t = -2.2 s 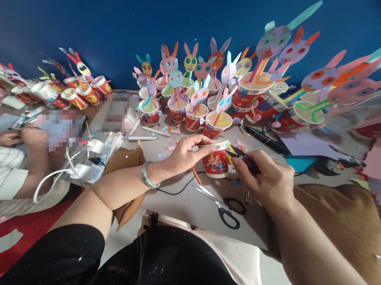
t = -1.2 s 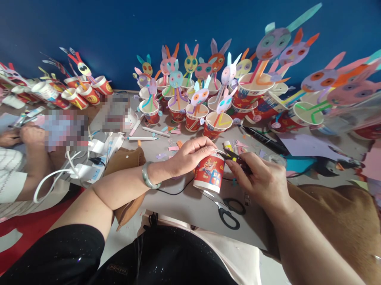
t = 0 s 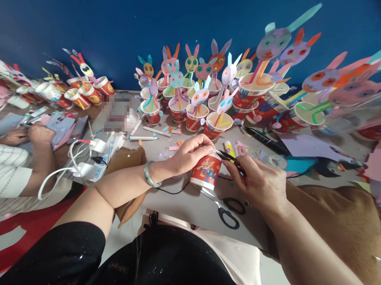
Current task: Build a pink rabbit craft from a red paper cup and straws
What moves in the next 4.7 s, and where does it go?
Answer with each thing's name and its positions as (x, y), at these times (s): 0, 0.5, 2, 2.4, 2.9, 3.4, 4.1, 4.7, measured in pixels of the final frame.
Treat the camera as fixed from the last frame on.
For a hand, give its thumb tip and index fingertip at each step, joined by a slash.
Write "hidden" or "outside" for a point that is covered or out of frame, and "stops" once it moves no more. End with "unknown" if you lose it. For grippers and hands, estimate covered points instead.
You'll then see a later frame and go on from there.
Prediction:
red paper cup: (206, 171) (212, 167) (206, 171) (206, 171) (214, 169) (217, 167) (223, 150) (221, 147)
black thread snips: (232, 162) (239, 155) (230, 159) (231, 159) (245, 152) (241, 159) (237, 168) (243, 159)
left hand: (217, 148)/(211, 151) (225, 143)/(219, 145) (223, 148)/(216, 150) (222, 148)/(215, 149) (226, 147)/(219, 150) (227, 159)/(220, 159) (228, 170)/(226, 128) (224, 166)/(220, 130)
right hand: (224, 161)/(235, 168) (232, 156)/(239, 164) (228, 160)/(238, 170) (230, 161)/(238, 170) (237, 153)/(234, 155) (228, 160)/(234, 163) (228, 164)/(226, 160) (220, 162)/(225, 160)

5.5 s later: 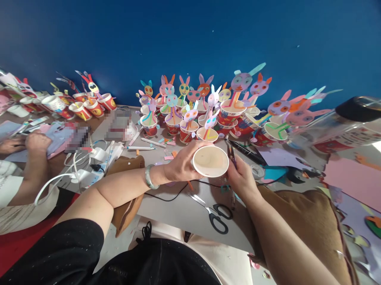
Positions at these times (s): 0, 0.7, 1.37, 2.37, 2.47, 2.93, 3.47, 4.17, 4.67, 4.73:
red paper cup: (210, 162) (216, 169) (216, 171) (215, 167) (215, 167) (215, 169) (216, 170) (215, 166) stops
left hand: (212, 180)/(213, 146) (209, 187)/(210, 144) (210, 184)/(220, 149) (210, 187)/(215, 149) (210, 187)/(215, 148) (210, 188)/(219, 152) (209, 188)/(217, 150) (211, 185)/(216, 148) stops
right hand: (222, 156)/(224, 167) (216, 166)/(224, 166) (219, 164)/(223, 166) unknown

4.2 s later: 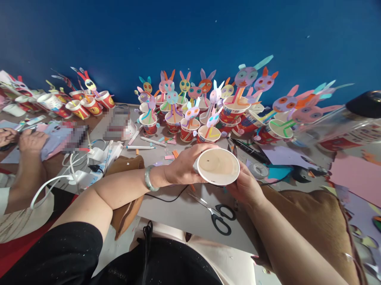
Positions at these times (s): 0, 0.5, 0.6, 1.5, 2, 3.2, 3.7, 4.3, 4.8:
red paper cup: (217, 166) (218, 168) (218, 166) (211, 153) (213, 162) (216, 165) (215, 164) (214, 162) (215, 157)
black thread snips: (233, 151) (233, 151) (232, 150) (242, 161) (252, 164) (257, 166) (255, 166) (254, 164) (240, 165)
left hand: (213, 186)/(219, 147) (212, 186)/(220, 149) (212, 185)/(219, 148) (213, 147)/(208, 148) (214, 160)/(219, 156) (215, 165)/(223, 157) (214, 166)/(222, 159) (213, 163)/(220, 157) (210, 154)/(207, 144)
right hand: (220, 164)/(219, 161) (221, 166)/(220, 163) (221, 165)/(219, 163) (225, 162)/(229, 163) (233, 162)/(232, 165) (239, 163)/(235, 167) (238, 164)/(235, 168) (237, 161)/(234, 164) (214, 169)/(227, 152)

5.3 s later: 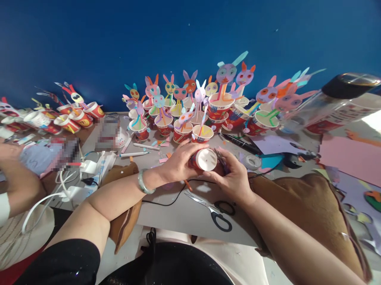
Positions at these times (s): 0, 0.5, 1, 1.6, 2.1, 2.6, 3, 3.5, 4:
red paper cup: (203, 159) (201, 158) (201, 156) (204, 170) (201, 161) (205, 189) (181, 212) stops
black thread snips: (222, 160) (221, 161) (221, 159) (226, 153) (225, 165) (231, 164) (195, 158) (174, 139) (170, 136)
left hand: (208, 176)/(210, 148) (209, 175)/(206, 147) (210, 174)/(205, 147) (209, 193)/(212, 163) (211, 181)/(208, 149) (201, 209)/(216, 186) (169, 227)/(186, 217) (167, 222)/(185, 217) (168, 221)/(184, 215)
right hand: (202, 170)/(208, 151) (216, 163)/(217, 162) (216, 160)/(217, 159) (225, 158)/(220, 157) (228, 166)/(222, 165) (218, 159)/(222, 161) (194, 161)/(186, 149) (177, 144)/(178, 129) (168, 138)/(174, 126)

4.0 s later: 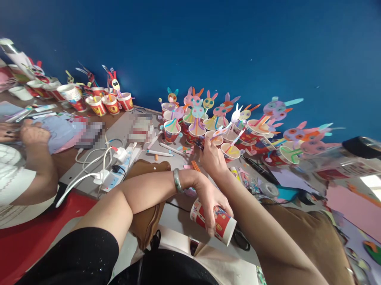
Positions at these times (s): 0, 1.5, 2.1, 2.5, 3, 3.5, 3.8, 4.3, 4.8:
red paper cup: (214, 221) (213, 221) (213, 220) (213, 220) (213, 220) (213, 220) (217, 218) (242, 186) (238, 176)
black thread snips: (201, 146) (203, 135) (206, 135) (206, 139) (212, 141) (254, 167) (256, 178) (278, 185) (267, 191)
left hand: (203, 229)/(217, 227) (203, 229)/(216, 229) (201, 229)/(216, 227) (202, 229)/(217, 227) (203, 228)/(216, 227) (203, 232)/(216, 227) (206, 234)/(220, 226) (245, 212)/(251, 184) (246, 195)/(247, 167)
right hand: (200, 147)/(206, 138) (212, 139)/(206, 137) (214, 141)/(210, 139) (209, 141)/(209, 140) (213, 143)/(212, 139) (245, 164)/(246, 163) (246, 172)/(247, 175) (265, 177)/(263, 180) (259, 188)/(260, 186)

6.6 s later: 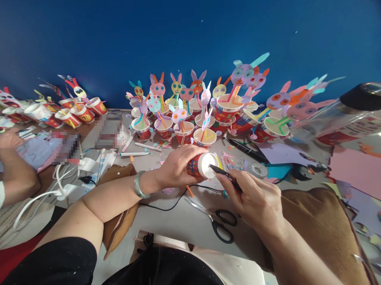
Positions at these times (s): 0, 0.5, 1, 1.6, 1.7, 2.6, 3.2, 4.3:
red paper cup: (202, 165) (202, 169) (202, 173) (202, 177) (202, 178) (200, 180) stops
black thread snips: (225, 175) (225, 176) (226, 178) (226, 182) (226, 183) (226, 185) stops
left hand: (212, 180)/(210, 153) (210, 188)/(211, 158) (205, 191)/(212, 163) (202, 198)/(214, 171) (201, 199)/(213, 171) (196, 201)/(208, 176) (190, 206)/(208, 182) (193, 201)/(212, 179)
right hand: (219, 174)/(224, 177) (220, 176)/(225, 178) (221, 177)/(224, 178) (222, 183)/(227, 185) (223, 183)/(227, 186) (222, 185)/(227, 186) (221, 189)/(224, 192) (223, 187)/(226, 189)

